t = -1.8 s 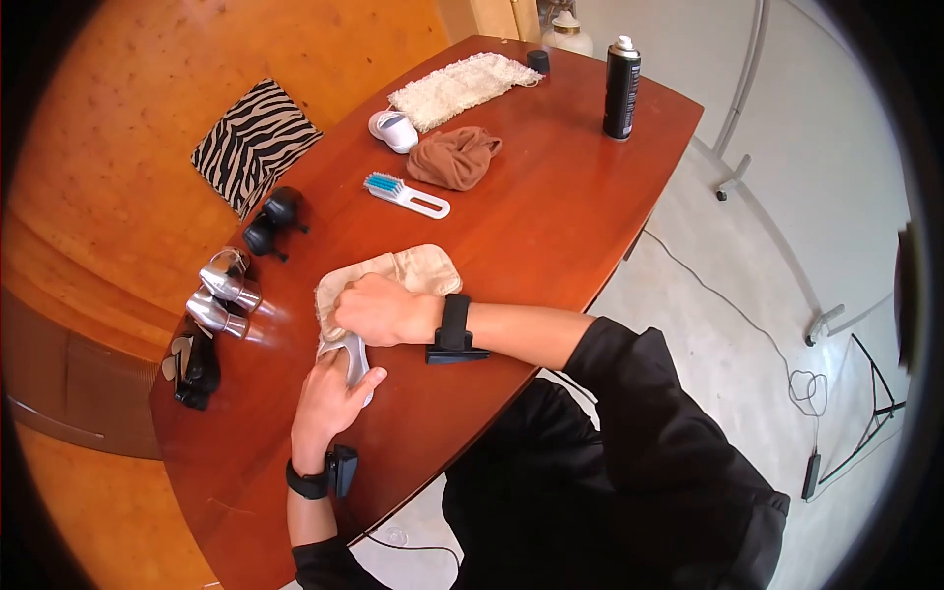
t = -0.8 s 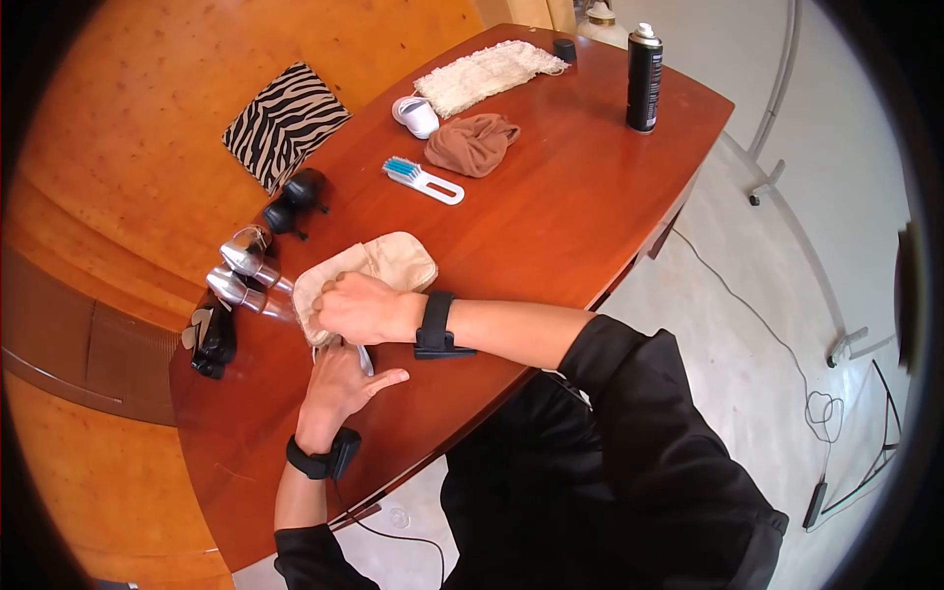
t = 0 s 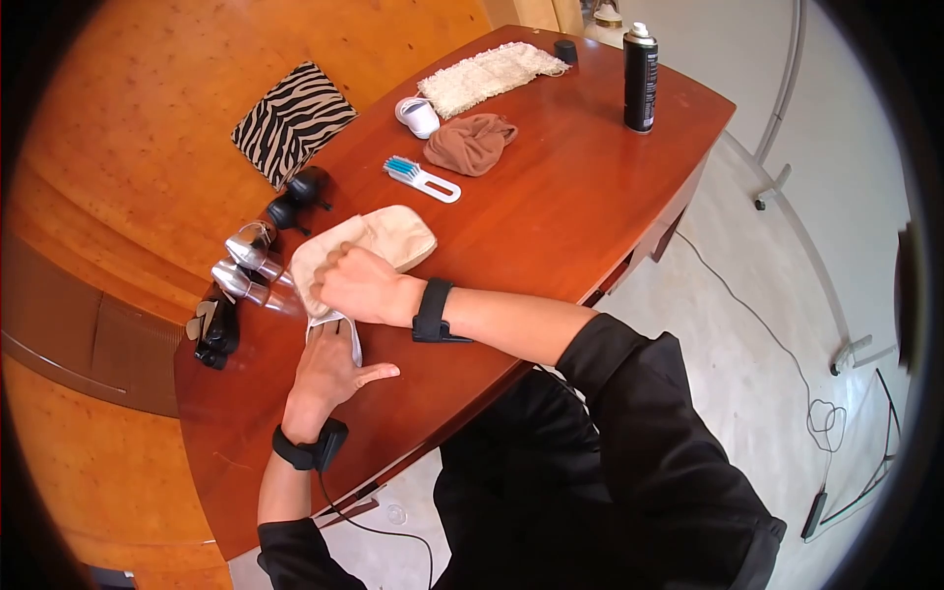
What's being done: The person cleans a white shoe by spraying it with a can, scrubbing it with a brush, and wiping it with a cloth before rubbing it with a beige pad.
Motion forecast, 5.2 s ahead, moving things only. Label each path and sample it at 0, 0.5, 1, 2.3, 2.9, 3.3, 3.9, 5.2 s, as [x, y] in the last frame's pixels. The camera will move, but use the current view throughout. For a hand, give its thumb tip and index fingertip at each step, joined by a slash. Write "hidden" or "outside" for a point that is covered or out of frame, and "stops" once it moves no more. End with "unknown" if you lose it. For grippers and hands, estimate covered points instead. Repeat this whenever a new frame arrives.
beige pad: [363, 243] [439, 192] [583, 136] [566, 143] stops
white lace-up shoe: [333, 319] [331, 279] [337, 245] [353, 148] [371, 138] stops
white lace-up shoe: [417, 117] [417, 117] [417, 117] [417, 117] [417, 117] [422, 118] [390, 86] [317, 308]
black spray can: [640, 81] [640, 81] [640, 81] [640, 81] [640, 81] [640, 81] [640, 81] [574, 34]
left hand: [396, 374]/[346, 316] [392, 352]/[339, 308] [387, 302]/[340, 281] [392, 146]/[361, 169] [405, 125]/[379, 149] [425, 91]/[409, 101] [401, 115]/[392, 116] [323, 351]/[317, 353]
right hand: [341, 296]/[337, 293] [407, 244]/[403, 240] [544, 142]/[542, 142] [420, 210]/[413, 214] [411, 215]/[405, 219] [410, 197]/[404, 200] [428, 166]/[424, 167] [560, 6]/outside

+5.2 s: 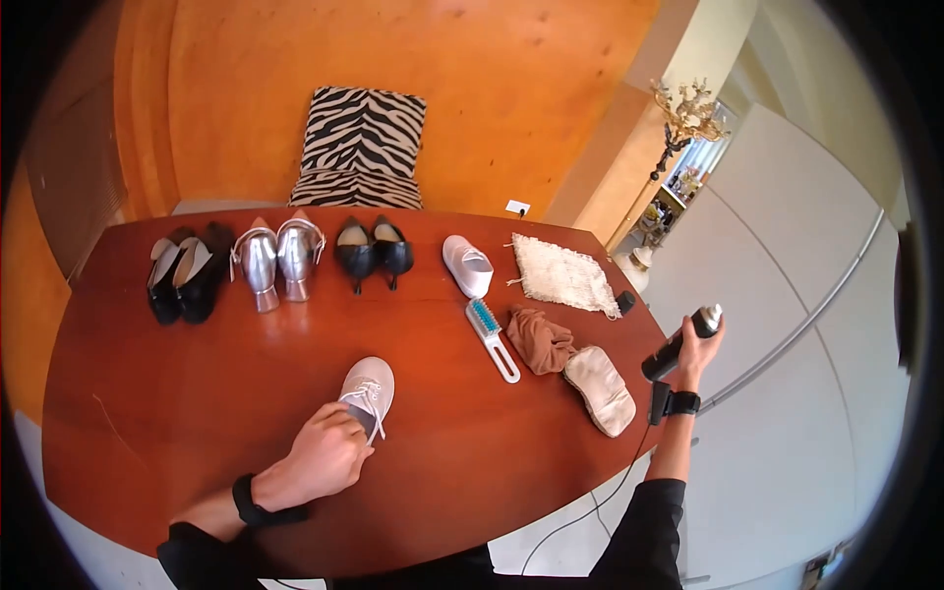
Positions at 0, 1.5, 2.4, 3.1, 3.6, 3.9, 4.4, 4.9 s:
white lace-up shoe: [364, 398] [336, 371] [351, 352] [317, 339] [304, 345] [303, 355] [290, 351] [315, 393]
black spray can: [679, 345] [431, 372] [366, 369] [351, 415] [359, 393] [353, 414] [336, 428] [447, 368]
left hand: [367, 454]/[356, 450] [361, 434]/[340, 412] [348, 429]/[347, 402] [321, 383]/[324, 356] [271, 330]/[303, 315] [255, 320]/[302, 316] [236, 307]/[287, 309] [365, 437]/[358, 374]
right hand: [686, 320]/[716, 313] [422, 392]/[403, 356] [349, 367]/[315, 315] [340, 426]/[305, 386] [343, 396]/[327, 337] [334, 415]/[319, 353] [332, 445]/[291, 413] [436, 353]/[485, 269]

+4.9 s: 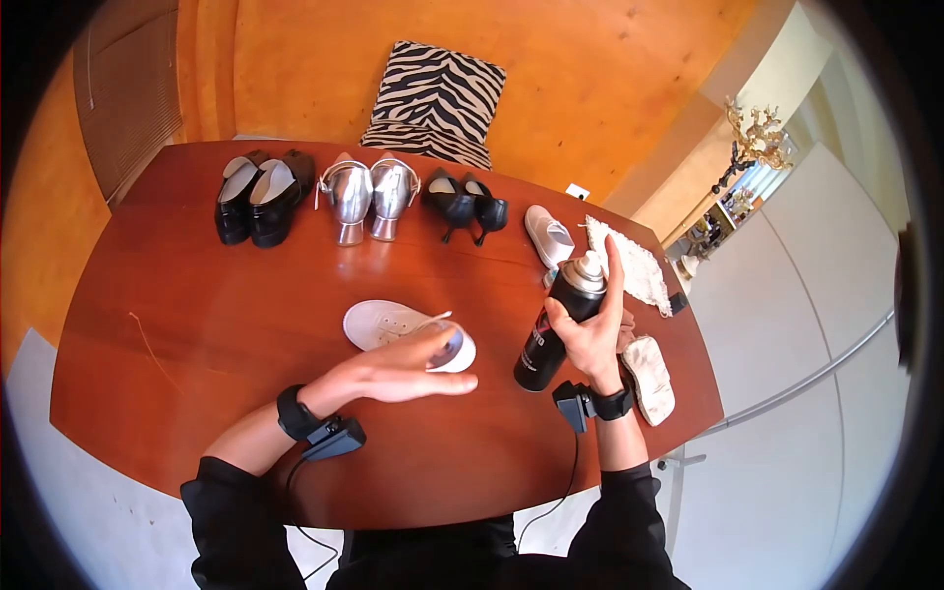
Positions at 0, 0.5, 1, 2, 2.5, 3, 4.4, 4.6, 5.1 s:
white lace-up shoe: [406, 333] [407, 335] [421, 339] [432, 343] [433, 344] [437, 343] [447, 337] stops
black spray can: [558, 324] [597, 330] [618, 344] [631, 369] [637, 358] [687, 314] [667, 301] stops
left hand: [466, 382]/[456, 319] [455, 399]/[461, 337] [457, 395]/[468, 337] [454, 392]/[467, 337] [456, 394]/[464, 337] [460, 394]/[470, 336] [454, 385]/[475, 326] stops
right hand: [548, 308]/[604, 240] [603, 298]/[643, 266] [615, 311]/[670, 291] [610, 382]/[646, 348] [620, 363]/[649, 346] [672, 311]/[696, 314] [656, 295]/[675, 304] [655, 296]/[675, 304] [654, 314]/[660, 311]

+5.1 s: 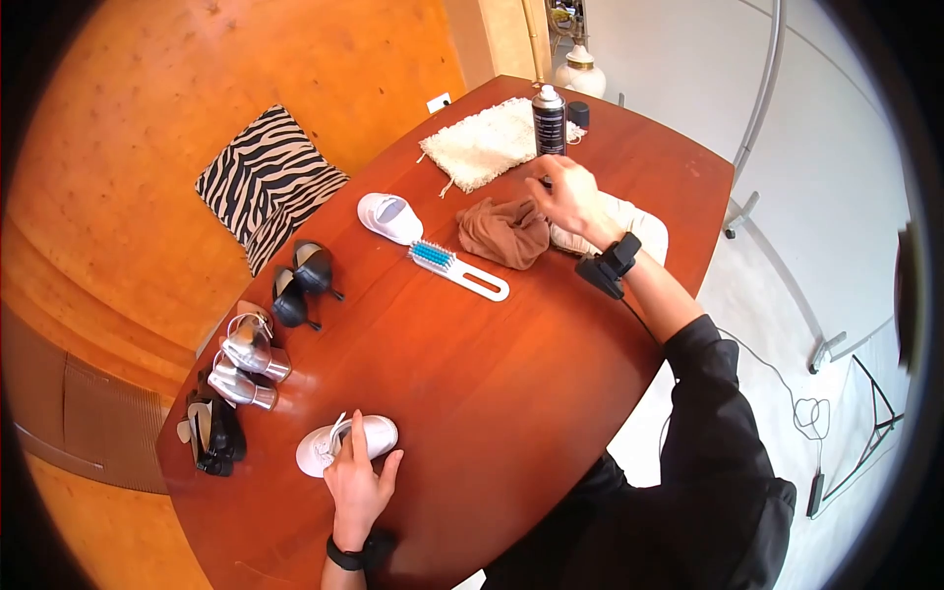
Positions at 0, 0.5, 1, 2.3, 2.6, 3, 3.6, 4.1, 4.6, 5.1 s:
white lace-up shoe: [345, 444] [348, 431] [352, 404] [366, 395] [374, 393] [370, 393] [372, 401] [376, 395] stops
white brush with blue bristles: [457, 270] [457, 270] [457, 270] [444, 257] [448, 250] [361, 259] [367, 394] [374, 351] [383, 335] [380, 345]
left hand: [397, 453]/[354, 412] [415, 432]/[397, 437] [405, 439]/[384, 452] [419, 439]/[378, 427] [422, 438]/[382, 435] [420, 435]/[379, 426] [431, 441]/[387, 412] [435, 446]/[391, 415] stops
right hand: [530, 183]/[537, 171] [426, 263]/[435, 251] [465, 220]/[473, 208] [464, 275]/[464, 249] [463, 261]/[464, 241] [400, 274]/[380, 245] [382, 390]/[375, 381] [409, 354]/[404, 340] [416, 337]/[408, 326] [413, 342]/[405, 331]

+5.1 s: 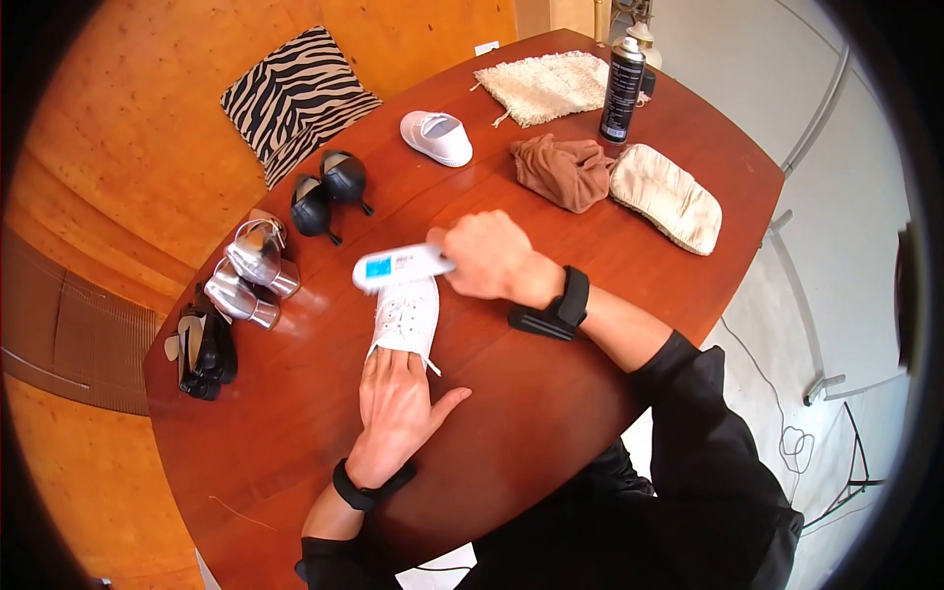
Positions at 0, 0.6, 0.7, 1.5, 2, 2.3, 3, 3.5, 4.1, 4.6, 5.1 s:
white brush with blue bristles: [416, 264] [426, 247] [423, 254] [402, 293] [408, 290] [430, 254] [411, 285] [410, 281] [422, 265] [415, 272] [411, 280]
left hand: [460, 390]/[418, 351] [458, 387]/[412, 350] [457, 386]/[411, 350] [452, 384]/[408, 352] [452, 382]/[410, 357] [450, 382]/[407, 359] [450, 381]/[407, 362] [452, 388]/[414, 358] [454, 390]/[423, 363] [450, 387]/[420, 357] [444, 380]/[408, 358]
right hand: [453, 267]/[445, 254] [461, 260]/[453, 246] [460, 264]/[452, 249] [448, 291]/[436, 278] [454, 289]/[443, 275] [468, 266]/[461, 253] [457, 285]/[445, 269] [455, 279]/[448, 264] [460, 272]/[455, 257] [458, 275]/[449, 260] [456, 277]/[447, 262]

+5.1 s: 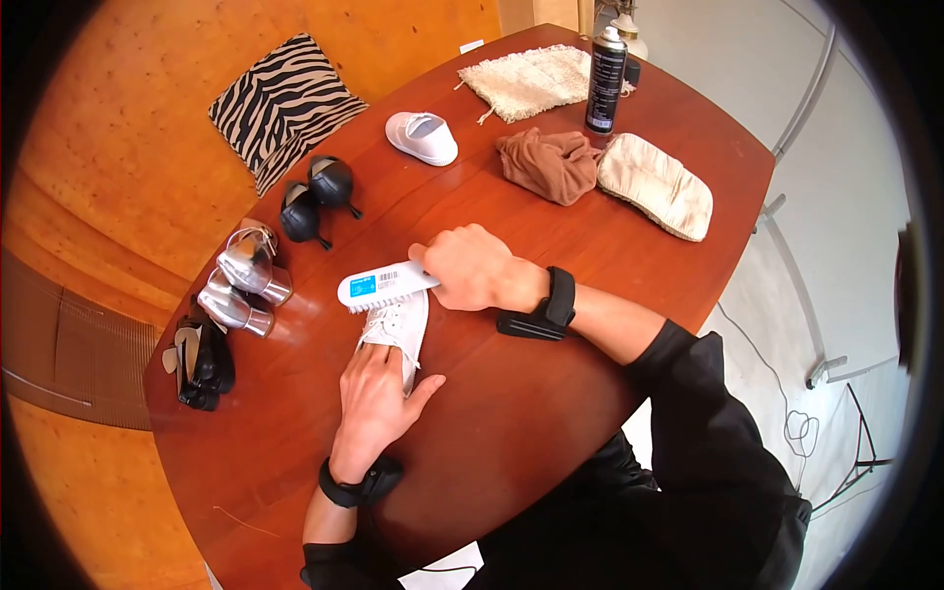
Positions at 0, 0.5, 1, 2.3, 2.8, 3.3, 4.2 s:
white lace-up shoe: [394, 324] [387, 326] [384, 329] [385, 329] [382, 325] [382, 331] [377, 335]
white brush with blue bristles: [400, 280] [404, 275] [401, 273] [396, 277] [396, 240] [386, 271] [382, 280]
left hand: [437, 379]/[401, 359] [421, 383]/[382, 369] [414, 382]/[379, 371] [416, 384]/[380, 372] [410, 383]/[376, 372] [406, 380]/[374, 374] [400, 377]/[375, 372]
right hand: [445, 275]/[435, 260] [449, 276]/[437, 262] [447, 275]/[434, 262] [438, 279]/[430, 264] [439, 243]/[430, 230] [425, 271]/[418, 259] [429, 278]/[418, 266]

